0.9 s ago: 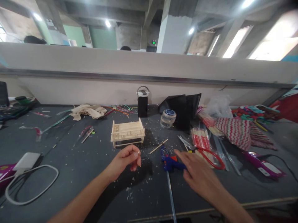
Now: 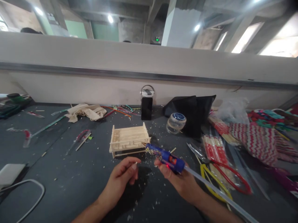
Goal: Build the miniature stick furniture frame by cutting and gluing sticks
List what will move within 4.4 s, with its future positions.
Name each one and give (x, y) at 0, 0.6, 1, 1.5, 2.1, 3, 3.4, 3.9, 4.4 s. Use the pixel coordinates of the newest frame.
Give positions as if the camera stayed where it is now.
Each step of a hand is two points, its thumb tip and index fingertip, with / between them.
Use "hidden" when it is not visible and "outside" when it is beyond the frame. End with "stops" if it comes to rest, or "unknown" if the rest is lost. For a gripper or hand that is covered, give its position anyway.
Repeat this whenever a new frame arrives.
blue hot glue gun: (169, 159) (163, 156) (163, 158) (163, 158) (162, 157) (166, 158) stops
short wooden stick piece: (136, 163) (141, 167) (141, 167) (141, 167) (142, 168) (142, 168) (142, 168) (141, 167) (141, 165)
left hand: (139, 164)/(141, 162) (142, 168)/(146, 168) (142, 168)/(146, 168) (143, 169)/(147, 170) (142, 169)/(147, 170) (142, 169)/(147, 170) (142, 169)/(147, 171) (142, 168)/(146, 168) (140, 166)/(144, 169)
right hand: (161, 166)/(157, 163) (157, 167)/(158, 163) (158, 168)/(159, 161) (158, 168)/(161, 160) (157, 167)/(160, 160) (159, 168)/(162, 160) stops

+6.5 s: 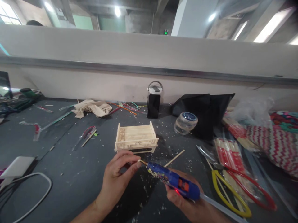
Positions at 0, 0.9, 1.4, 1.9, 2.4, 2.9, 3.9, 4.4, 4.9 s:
blue hot glue gun: (175, 180) (174, 180) (177, 178) (176, 178) (176, 177) (176, 176) (190, 182) (173, 178) (174, 177)
left hand: (139, 163)/(141, 161) (139, 163)/(141, 161) (139, 163)/(141, 162) (140, 164)/(142, 163) (140, 165)/(143, 164) (141, 166)/(145, 165) (141, 162)/(138, 161) (140, 163)/(134, 163) (137, 161)/(129, 162)
right hand: (166, 191)/(171, 195) (166, 190)/(170, 193) (169, 188)/(168, 183) (170, 188)/(167, 185) (169, 190)/(168, 181) (170, 188)/(170, 177) (184, 197)/(173, 191) (168, 190)/(166, 184) (169, 187)/(166, 180)

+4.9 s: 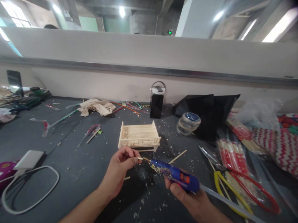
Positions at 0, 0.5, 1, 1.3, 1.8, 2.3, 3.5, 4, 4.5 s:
blue hot glue gun: (176, 175) (177, 175) (177, 177) (177, 177) (177, 177) (174, 175) (191, 177) (198, 180) (207, 183)
short wooden stick piece: (139, 159) (140, 159) (140, 159) (141, 158) (140, 158) (140, 158) (144, 160) (149, 157) (147, 152)
left hand: (140, 158)/(132, 159) (140, 159)/(134, 158) (139, 158)/(134, 157) (139, 159)/(135, 157) (139, 158)/(134, 158) (139, 157)/(133, 157) (144, 160)/(142, 158) (151, 157)/(144, 146) (146, 157)/(142, 146)
right hand: (170, 184)/(168, 178) (170, 186)/(169, 182) (170, 187)/(169, 182) (170, 187)/(168, 181) (170, 188)/(169, 182) (169, 187)/(170, 175) (198, 178)/(192, 167) (159, 163)/(155, 157) (156, 152)/(153, 152)

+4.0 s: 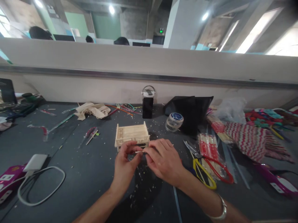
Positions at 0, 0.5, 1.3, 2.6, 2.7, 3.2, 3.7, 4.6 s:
left hand: (141, 152)/(136, 143) (138, 151)/(135, 144) (132, 143)/(135, 138) (136, 138)/(137, 140) stops
right hand: (147, 155)/(144, 151) (145, 147)/(144, 148) (144, 141)/(143, 141) (143, 140)/(142, 140) (143, 140)/(142, 140) (151, 137)/(149, 134) (145, 139)/(143, 137) (145, 138)/(143, 139)

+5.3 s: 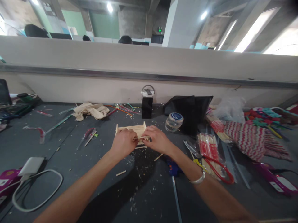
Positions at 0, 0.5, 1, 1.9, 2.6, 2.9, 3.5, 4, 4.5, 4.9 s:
miniature wooden stick furniture frame: (135, 133) (135, 133) (135, 133) (135, 133) (135, 133) (135, 133) (137, 139) (136, 142) (135, 154) (135, 154)
left hand: (136, 139)/(135, 142) (136, 138)/(134, 142) (135, 139)/(135, 141) (134, 143)/(136, 134) (104, 147)/(106, 154) (103, 156)/(102, 168) (132, 145)/(135, 142) (133, 142)/(133, 144) (133, 145)/(135, 137) (94, 140)/(96, 153)
right hand: (144, 140)/(143, 140) (144, 140)/(143, 139) (145, 139)/(143, 140) (144, 144)/(142, 138) (164, 147)/(161, 151) (163, 152)/(165, 163) (144, 144)/(142, 139) (143, 142)/(142, 141) (153, 142)/(150, 135) (170, 139)/(171, 153)

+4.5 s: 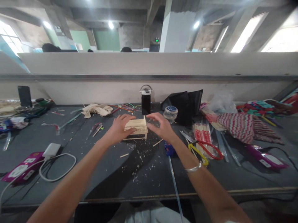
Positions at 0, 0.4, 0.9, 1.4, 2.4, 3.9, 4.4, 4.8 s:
miniature wooden stick furniture frame: (136, 128) (136, 128) (131, 127) (132, 111) (137, 103) (129, 121) (133, 122) (132, 121)
left hand: (133, 128)/(135, 122) (102, 125)/(104, 136) (117, 125)/(122, 128) (119, 113)/(120, 112) (124, 106)/(127, 105) (136, 117)/(142, 118) (138, 120)/(143, 123) (136, 120)/(142, 124)
right hand: (149, 124)/(147, 120) (163, 122)/(165, 134) (149, 136)/(143, 125) (151, 116)/(146, 108) (151, 106)/(150, 101) (145, 108)/(141, 104) (147, 108)/(145, 108) (150, 105)/(147, 108)

